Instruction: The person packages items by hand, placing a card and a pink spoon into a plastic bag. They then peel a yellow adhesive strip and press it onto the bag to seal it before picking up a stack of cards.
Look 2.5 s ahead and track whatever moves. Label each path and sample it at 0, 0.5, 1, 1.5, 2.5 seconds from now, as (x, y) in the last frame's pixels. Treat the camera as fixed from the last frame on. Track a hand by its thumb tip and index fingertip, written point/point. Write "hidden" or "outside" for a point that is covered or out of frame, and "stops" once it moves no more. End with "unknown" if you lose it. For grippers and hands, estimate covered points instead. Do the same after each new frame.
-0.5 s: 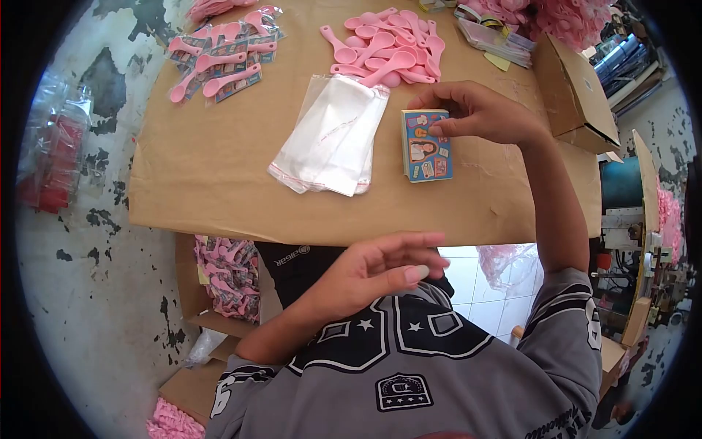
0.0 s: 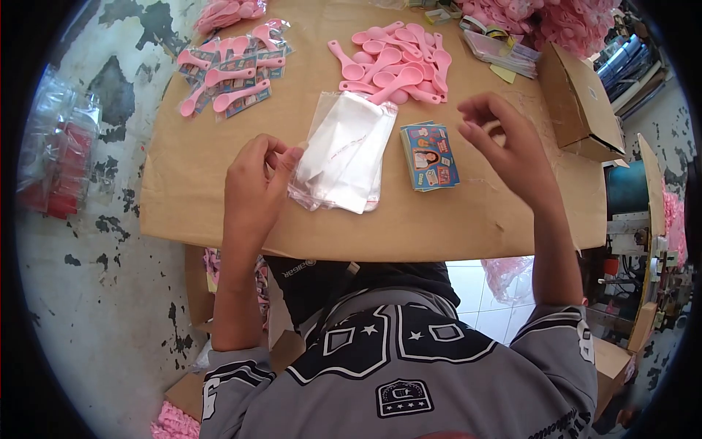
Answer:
blue picture card: (431, 155) (440, 153) (468, 146) (495, 145) (422, 156)
clear plastic bag: (318, 148) (327, 148) (306, 136) (300, 133) (291, 167)
left hand: (296, 152)/(283, 158) (310, 143)/(297, 148) (298, 140)/(288, 146) (289, 140)/(299, 141) (271, 143)/(273, 130)
right hand: (461, 131)/(467, 111) (439, 167)/(461, 170) (471, 153)/(462, 159) (501, 155)/(485, 161) (438, 172)/(436, 159)

